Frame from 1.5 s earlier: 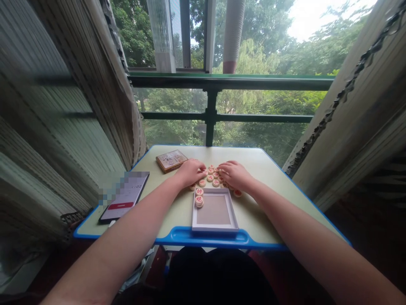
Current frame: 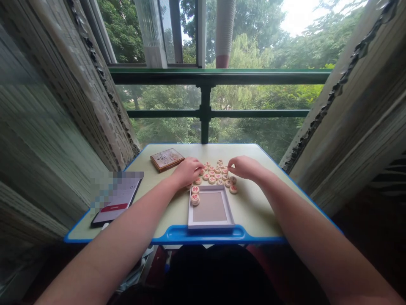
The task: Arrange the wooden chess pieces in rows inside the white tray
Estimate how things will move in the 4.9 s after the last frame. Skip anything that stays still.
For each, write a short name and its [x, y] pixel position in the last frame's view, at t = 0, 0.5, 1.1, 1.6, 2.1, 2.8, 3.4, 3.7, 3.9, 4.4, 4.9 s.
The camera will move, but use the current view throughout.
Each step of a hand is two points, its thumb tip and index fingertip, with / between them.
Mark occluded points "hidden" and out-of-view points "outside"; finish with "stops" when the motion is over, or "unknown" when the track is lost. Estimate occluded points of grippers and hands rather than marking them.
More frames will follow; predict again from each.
round wooden chess piece with red character: hidden hidden hidden [211, 171] [207, 182] [206, 206] [197, 205] stops
left hand: [202, 169]/[204, 170] [202, 169]/[206, 171] [209, 174]/[211, 166] [212, 176]/[212, 170] [194, 183]/[198, 176] [190, 193]/[190, 185] [189, 191]/[191, 188] stops
right hand: [230, 169]/[229, 169] [231, 179]/[241, 182] [218, 178]/[227, 182] [208, 171]/[212, 176] [202, 190]/[211, 192] [204, 220]/[207, 213] [196, 218]/[201, 214] [201, 211]/[201, 208] [200, 204]/[201, 199] [198, 203]/[200, 200] [203, 198]/[203, 197]

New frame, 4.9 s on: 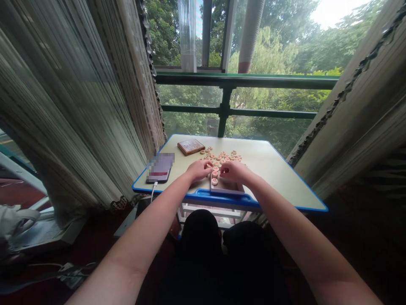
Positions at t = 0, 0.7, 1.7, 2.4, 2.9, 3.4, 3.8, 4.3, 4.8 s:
round wooden chess piece with red character: hidden hidden hidden hidden hidden hidden [233, 162] [232, 162] [226, 180]
left hand: [213, 169]/[213, 168] [210, 168]/[213, 167] [209, 165]/[211, 162] [219, 154]/[222, 155] [221, 157]/[223, 158] [219, 159]/[224, 162] [216, 158]/[221, 159] [217, 161]/[219, 163] [217, 161]/[219, 164]
right hand: [222, 174]/[221, 174] [224, 167]/[221, 166] [234, 169]/[231, 168] [237, 158]/[234, 160] [239, 158]/[235, 159] [234, 160]/[235, 161] [231, 161]/[235, 163] [231, 161]/[233, 161] [227, 178]/[225, 176]

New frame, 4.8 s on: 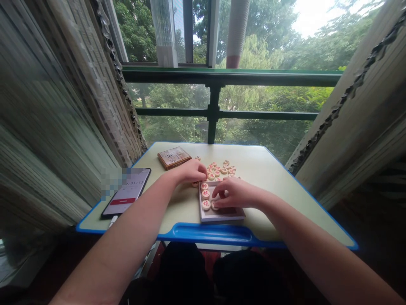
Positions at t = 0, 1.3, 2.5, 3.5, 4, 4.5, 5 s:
round wooden chess piece with red character: [216, 205] [205, 204] stops
right hand: [216, 205]/[215, 200] [210, 206]/[204, 207] [216, 197]/[210, 200] [223, 172]/[219, 173] [220, 173]/[218, 172] stops

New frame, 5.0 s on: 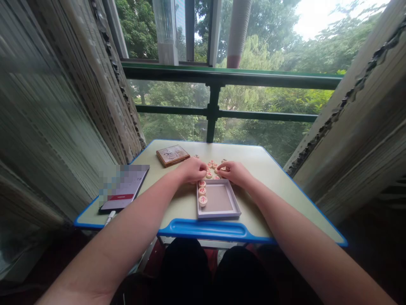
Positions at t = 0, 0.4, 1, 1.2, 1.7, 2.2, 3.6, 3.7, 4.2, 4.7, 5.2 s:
round wooden chess piece with red character: [218, 171] [219, 173] [213, 205] [214, 206] [210, 209] [205, 210] [203, 209] stops
left hand: [203, 173]/[205, 176] [203, 173]/[204, 176] [203, 171]/[198, 175] [204, 167]/[198, 173] [202, 174]/[199, 180] [201, 175]/[199, 181] [200, 174]/[195, 179] [199, 174]/[195, 178] [200, 174]/[196, 179] [206, 171]/[204, 173] [211, 158]/[208, 169]
right hand: [218, 171]/[218, 170] [219, 169]/[220, 169] [215, 210]/[215, 203] [218, 207]/[215, 202] [217, 211]/[213, 208] [211, 211]/[214, 207] [207, 206]/[210, 207] [207, 208]/[210, 207] [211, 185]/[211, 185] [221, 182]/[219, 183] [221, 170]/[222, 178]

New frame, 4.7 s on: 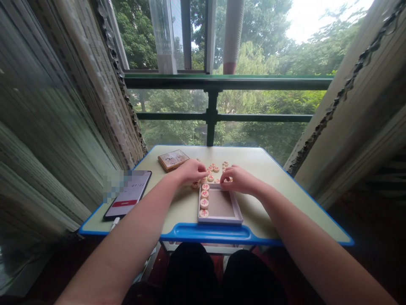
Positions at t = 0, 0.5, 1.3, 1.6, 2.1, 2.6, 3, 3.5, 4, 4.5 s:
round wooden chess piece with red character: hidden hidden hidden hidden hidden [210, 170] [210, 167] [210, 168] [216, 169] [220, 171]
left hand: [207, 174]/[205, 176] [211, 161]/[209, 172] [212, 163]/[208, 176] [212, 165]/[207, 175] [208, 175]/[207, 174] [209, 174]/[209, 171] [212, 169]/[211, 165] [214, 169]/[212, 166] [218, 169]/[216, 162] [214, 166]/[210, 167]
right hand: [222, 184]/[221, 186] [222, 173]/[223, 180] [223, 175]/[223, 178] [222, 175]/[221, 176] [221, 175]/[221, 176] [223, 175]/[221, 175] [223, 175]/[221, 175] [224, 176]/[222, 173] [218, 173]/[219, 166] [220, 174]/[221, 170]

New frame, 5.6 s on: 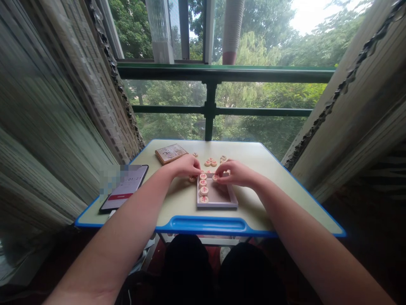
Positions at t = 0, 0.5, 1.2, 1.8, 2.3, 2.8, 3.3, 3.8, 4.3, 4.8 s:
round wooden chess piece with red character: [216, 178] [210, 195] [203, 195] stops
left hand: [201, 174]/[199, 176] [199, 172]/[198, 174] [198, 173]/[198, 174] [197, 173]/[197, 174] [197, 173]/[197, 175] [197, 173]/[197, 175] [200, 174]/[199, 176] [201, 171]/[204, 168] [206, 169]/[205, 167] [207, 172]/[209, 169]
right hand: [216, 180]/[216, 178] [214, 197]/[211, 191] [205, 201]/[205, 195] [211, 186]/[208, 188] [207, 189]/[205, 190] [213, 193]/[211, 198] [224, 164]/[221, 167] [220, 168]/[216, 170] stops

